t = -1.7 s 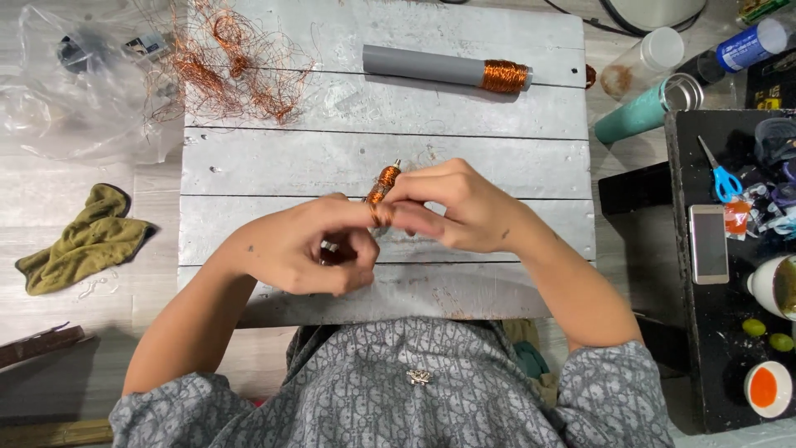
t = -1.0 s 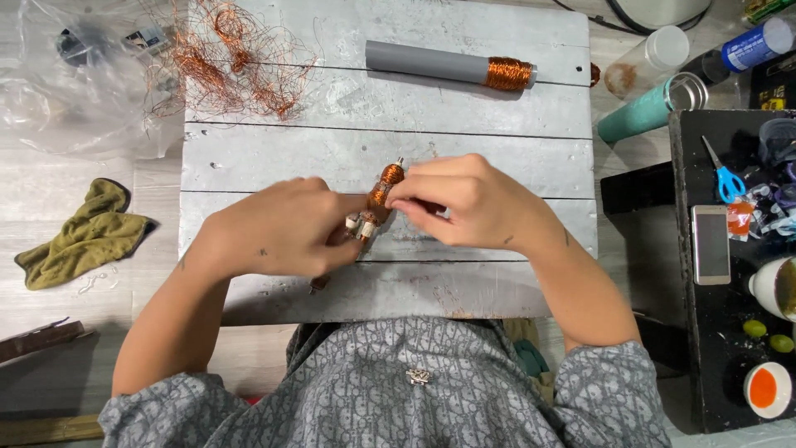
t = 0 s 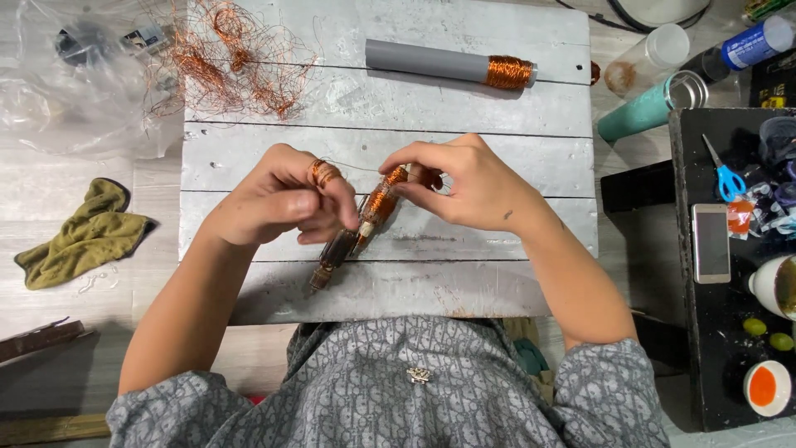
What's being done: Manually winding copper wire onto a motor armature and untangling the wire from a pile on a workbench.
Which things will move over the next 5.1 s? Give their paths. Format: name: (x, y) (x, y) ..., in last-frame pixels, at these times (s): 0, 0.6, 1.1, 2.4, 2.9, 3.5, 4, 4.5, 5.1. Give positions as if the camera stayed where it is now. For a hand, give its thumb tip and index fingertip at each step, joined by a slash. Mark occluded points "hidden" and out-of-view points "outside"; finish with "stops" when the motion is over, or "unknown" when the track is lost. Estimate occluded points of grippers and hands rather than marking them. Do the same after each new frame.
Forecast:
thin copper wire strand with small coil: (322, 173) (312, 159) (361, 180) (359, 118) (367, 113) (370, 113) (375, 113) (407, 148) (416, 223)
left hand: (317, 207)/(357, 220) (350, 176)/(309, 210) (393, 194)/(345, 222) (64, 259)/(78, 268) unknown
right hand: (394, 184)/(381, 173) (412, 161)/(400, 172) (410, 158)/(393, 169) (478, 120)/(457, 111) (532, 112)/(514, 103) (492, 122)/(489, 71) (420, 154)/(395, 116) (419, 165)/(402, 158) (414, 204)/(405, 200)

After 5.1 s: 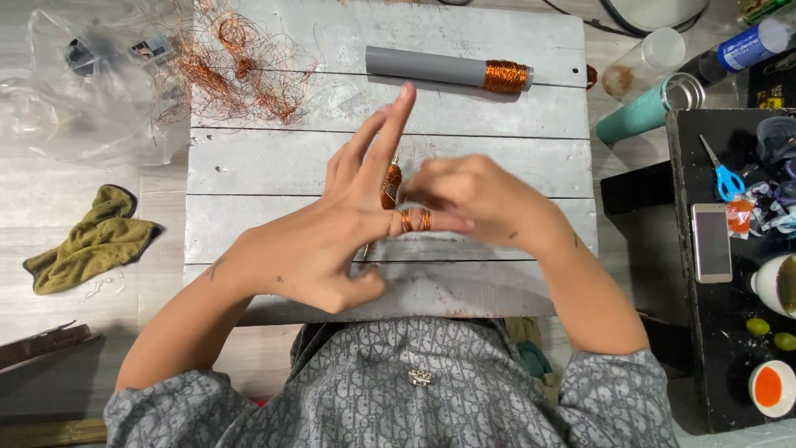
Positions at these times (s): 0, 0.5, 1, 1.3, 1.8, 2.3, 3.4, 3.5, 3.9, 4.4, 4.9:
thin copper wire strand with small coil: (415, 220) (422, 223) (420, 238) (395, 227) (390, 228) (317, 197) outside (2, 49) outside (230, 54) (403, 140)
left hand: (379, 266)/(467, 223) (379, 270)/(424, 236) (369, 267)/(461, 228) (360, 259)/(433, 231) (355, 248)/(393, 250) (337, 264)/(398, 206) (23, 127)/(21, 48) (33, 130)/(27, 48) (1, 130)/outside (262, 176)/(271, 115) (381, 208)/(448, 146)
right hand: (414, 202)/(405, 199) (421, 198)/(415, 197) (438, 204)/(435, 200) (415, 221)/(406, 228) (432, 248)/(423, 239) (408, 218)/(392, 191) (488, 113)/(470, 126) (488, 112)/(471, 125) (514, 107)/(494, 121) (495, 172)/(532, 55) (420, 224)/(420, 218)

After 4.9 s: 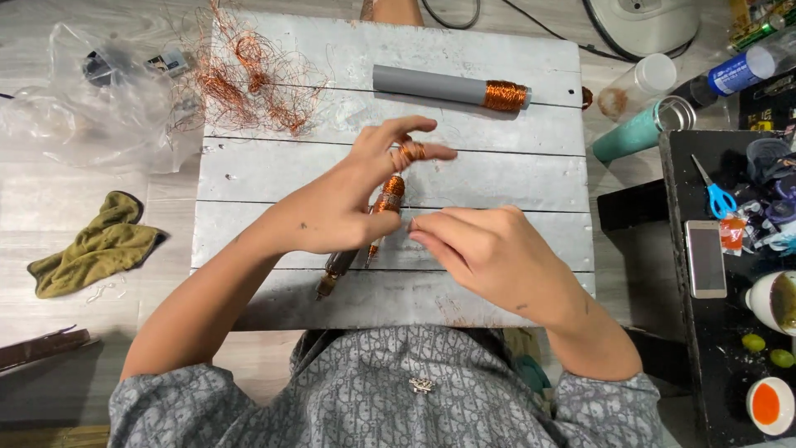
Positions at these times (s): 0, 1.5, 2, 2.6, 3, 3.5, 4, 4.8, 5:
thin copper wire strand with small coil: (408, 154) (403, 185) (413, 235) (406, 215) (396, 198) (402, 197) (338, 148) (134, 103) (117, 113)
left hand: (386, 218)/(450, 161) (380, 232)/(449, 183) (382, 265)/(452, 256) (377, 250)/(442, 230) (371, 244)/(444, 193) (373, 247)/(445, 192) (358, 196)/(386, 163) (133, 89)/(173, 115) (125, 87)/(168, 112)
right hand: (423, 233)/(422, 227) (437, 239)/(422, 238) (443, 192)/(429, 194) (453, 212)/(439, 209) (403, 244)/(389, 236) (413, 253)/(436, 264) (504, 175)/(490, 177) (586, 134)/(564, 143) (583, 135)/(562, 145)

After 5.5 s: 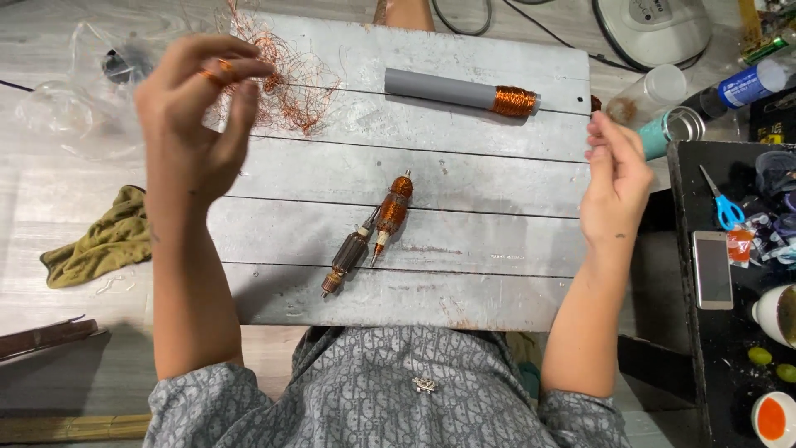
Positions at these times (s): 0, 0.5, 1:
thin copper wire strand with small coil: (220, 72) (418, 93) (396, 43)
left hand: (245, 75)/(267, 71) (406, 150)/(478, 59) (420, 101)/(464, 78)
right hand: (601, 150)/(594, 118) (437, 129)/(488, 105) (558, 84)/(550, 86)

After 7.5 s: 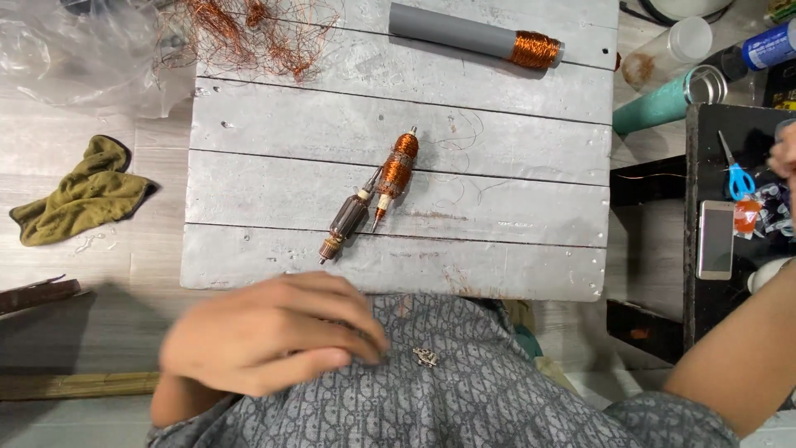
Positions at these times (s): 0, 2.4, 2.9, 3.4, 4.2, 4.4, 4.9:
thin copper wire strand with small coil: (463, 156) hidden hidden (539, 235) hidden hidden hidden
left hand: (339, 365)/(371, 366) (389, 313)/(371, 309) (430, 304)/(428, 306) (460, 317)/(470, 320) (394, 185)/(380, 171) (399, 192)/(392, 164) (405, 193)/(406, 155)

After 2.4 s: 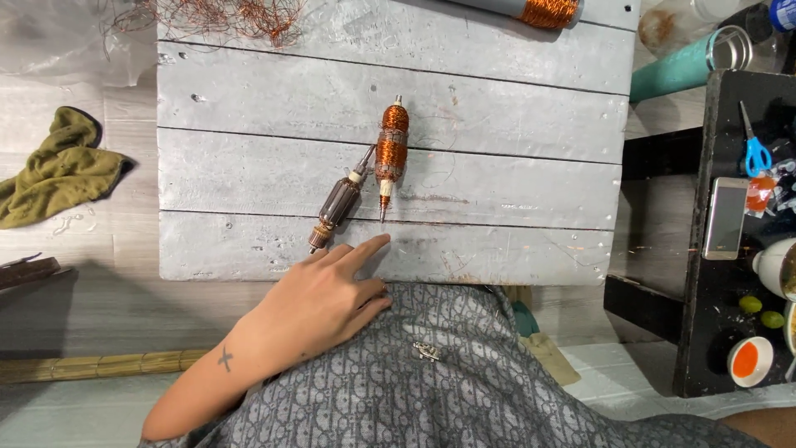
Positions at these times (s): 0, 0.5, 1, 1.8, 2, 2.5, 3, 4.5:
copper-wound motor armature: (392, 146) (392, 146) (392, 146) (387, 145) (402, 146) (409, 144) (410, 143) (404, 160)
left hand: (388, 303)/(368, 298) (431, 292)/(429, 293) (463, 305)/(474, 308) (391, 163)/(376, 148) (397, 170)/(388, 139) (403, 171)/(404, 128) (408, 167)/(397, 117) (388, 127)/(390, 125)

